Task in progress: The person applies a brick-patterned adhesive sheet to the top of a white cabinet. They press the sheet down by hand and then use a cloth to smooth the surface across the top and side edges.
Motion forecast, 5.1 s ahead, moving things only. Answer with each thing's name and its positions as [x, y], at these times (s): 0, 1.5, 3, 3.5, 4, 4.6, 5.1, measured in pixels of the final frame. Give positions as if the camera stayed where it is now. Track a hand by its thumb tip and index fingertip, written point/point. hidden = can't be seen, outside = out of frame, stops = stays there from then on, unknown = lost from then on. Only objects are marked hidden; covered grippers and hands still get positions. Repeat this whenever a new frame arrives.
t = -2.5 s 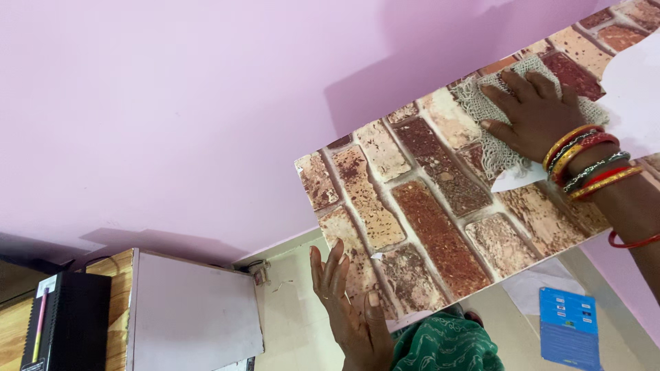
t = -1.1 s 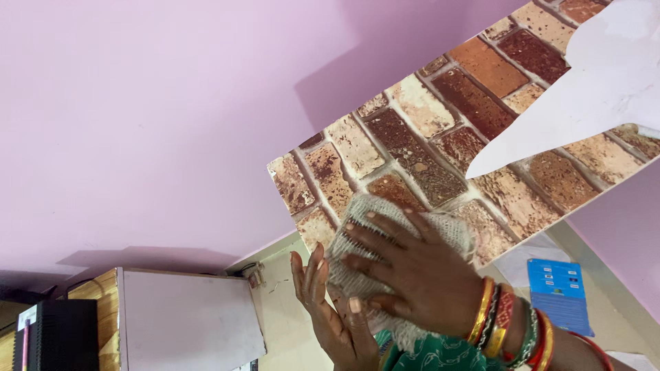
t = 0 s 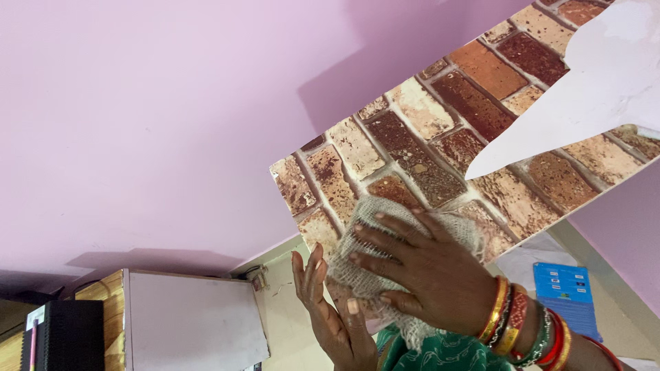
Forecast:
grey woven cloth: [402, 263] [392, 259] [328, 208] [438, 108] [366, 176] [447, 215] [384, 267]
left hand: [347, 294]/[320, 260] [344, 293]/[316, 259] [323, 305]/[281, 293] [322, 305]/[283, 292] [321, 310]/[283, 289] [317, 319]/[281, 295] [319, 321]/[283, 293]
right hand: [383, 298]/[356, 252] [372, 300]/[346, 257] [313, 244]/[280, 214] [413, 137]/[396, 99] [349, 211]/[325, 172] [427, 255]/[395, 210] [373, 314]/[341, 269]

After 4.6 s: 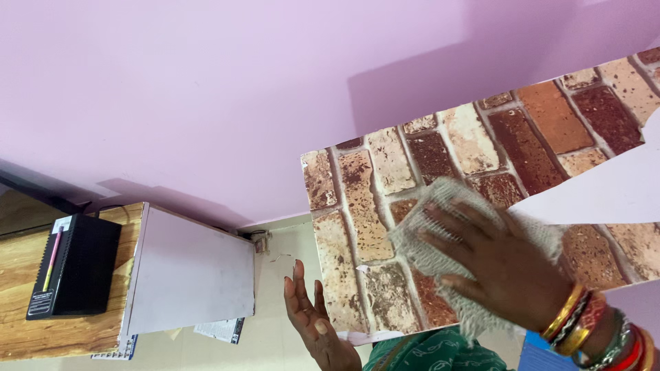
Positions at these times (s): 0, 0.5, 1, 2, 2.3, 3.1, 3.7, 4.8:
grey woven cloth: [472, 249] [395, 282] [521, 247] [604, 165] [635, 111] outside outside outside
left hand: [318, 312]/[288, 278] [319, 315]/[291, 277] [284, 307]/[264, 288] [447, 266]/[424, 232] [451, 254]/[424, 228] [453, 250]/[429, 232] [458, 251]/[435, 232] [460, 251]/[437, 232]
right hand: [441, 282]/[420, 229] [372, 322]/[352, 272] [484, 275]/[472, 223] [567, 184]/[551, 136] [598, 134]/[591, 90] outside outside outside

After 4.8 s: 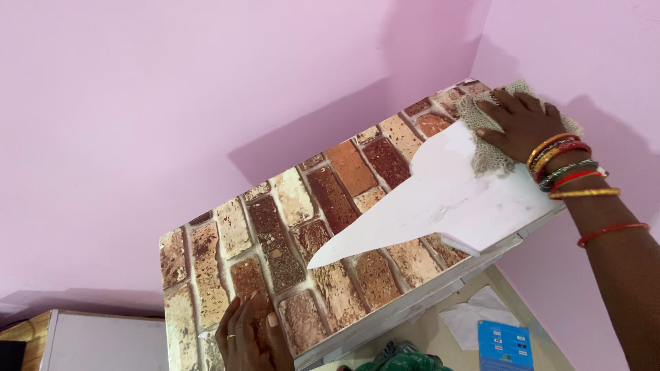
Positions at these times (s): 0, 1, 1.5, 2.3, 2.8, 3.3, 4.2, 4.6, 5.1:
grey woven cloth: [514, 126] [325, 309] [452, 253] [338, 321] [250, 369] [302, 340] [284, 315] [231, 339] [287, 280]
left hand: [269, 316]/[253, 301] [261, 356]/[264, 328] [186, 359]/[197, 326] outside/[179, 362] outside/[164, 369] outside outside outside outside
right hand: [481, 134]/[482, 102] [310, 331]/[294, 295] [424, 253]/[418, 224] [324, 327]/[315, 300] outside/[220, 352] [280, 348]/[269, 317] [259, 329]/[251, 289] [203, 360]/[201, 311] [266, 294]/[254, 255]

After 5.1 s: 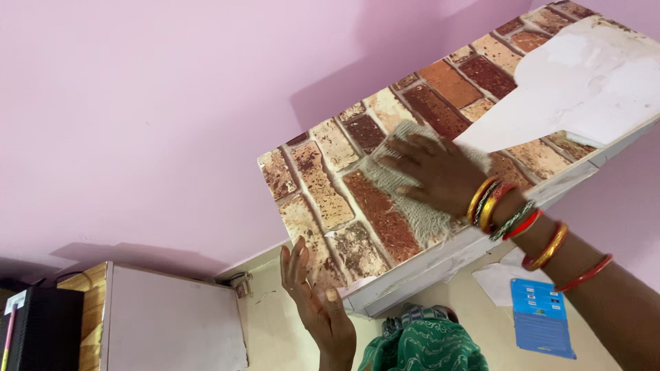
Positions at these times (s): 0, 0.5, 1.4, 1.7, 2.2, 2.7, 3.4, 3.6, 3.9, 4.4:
grey woven cloth: [423, 177] [369, 135] [339, 256] [343, 252] [347, 244] [345, 275] [327, 283] [319, 277] [298, 232] [297, 216]
left hand: [324, 283]/[305, 251] [327, 281]/[306, 251] [317, 279]/[275, 252] [384, 273]/[338, 216] [388, 278]/[365, 229] [365, 306]/[346, 271] [329, 304]/[313, 270] [318, 299]/[304, 258] [303, 251]/[285, 215] [298, 221]/[287, 202]
right hand: [398, 193]/[383, 157] [349, 148]/[342, 118] [321, 280]/[298, 243] [375, 217]/[359, 198] [394, 202]/[385, 183] [387, 210]/[385, 193] [384, 206]/[384, 173] [380, 204]/[383, 174] [390, 206]/[393, 177] [395, 199]/[400, 172]

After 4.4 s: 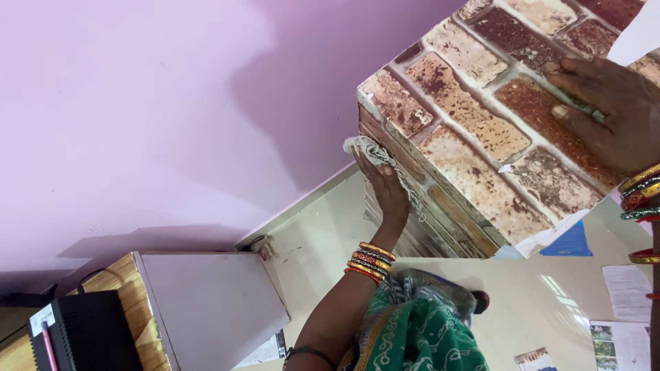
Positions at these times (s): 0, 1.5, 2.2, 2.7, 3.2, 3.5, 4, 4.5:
grey woven cloth: [379, 160] [449, 212] [383, 175] [439, 192] [393, 201] [377, 157] [373, 150] [395, 127]
left hand: [387, 164]/[358, 146] [476, 242]/[436, 205] [376, 168]/[363, 164] [463, 218]/[422, 182] [403, 200]/[382, 188] [387, 163]/[362, 150] [383, 154]/[357, 139] [416, 153]/[376, 123]

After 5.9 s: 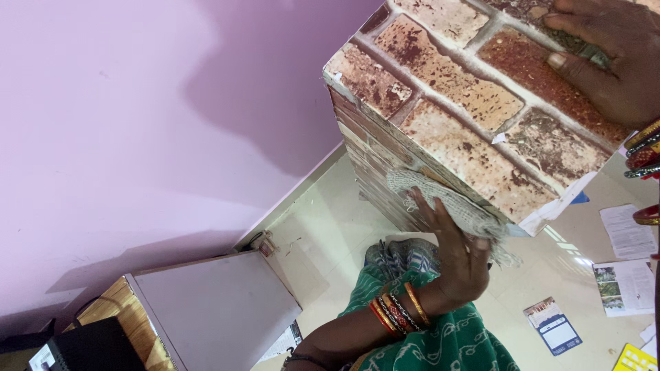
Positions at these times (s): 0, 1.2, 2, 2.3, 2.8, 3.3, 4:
grey woven cloth: [451, 208] [351, 125] [372, 132] [454, 222] [394, 205] [423, 191] [358, 169]
left hand: [471, 231]/[422, 196] [367, 139]/[330, 122] [400, 156]/[355, 126] [476, 249]/[453, 225] [409, 212]/[380, 192] [450, 218]/[414, 184] [359, 167]/[343, 163]
right hand: [556, 63]/[560, 28] [545, 67]/[548, 29] [545, 72]/[551, 36] [545, 74]/[553, 39] [543, 76]/[550, 40] [550, 74]/[555, 37] [547, 79]/[553, 43]

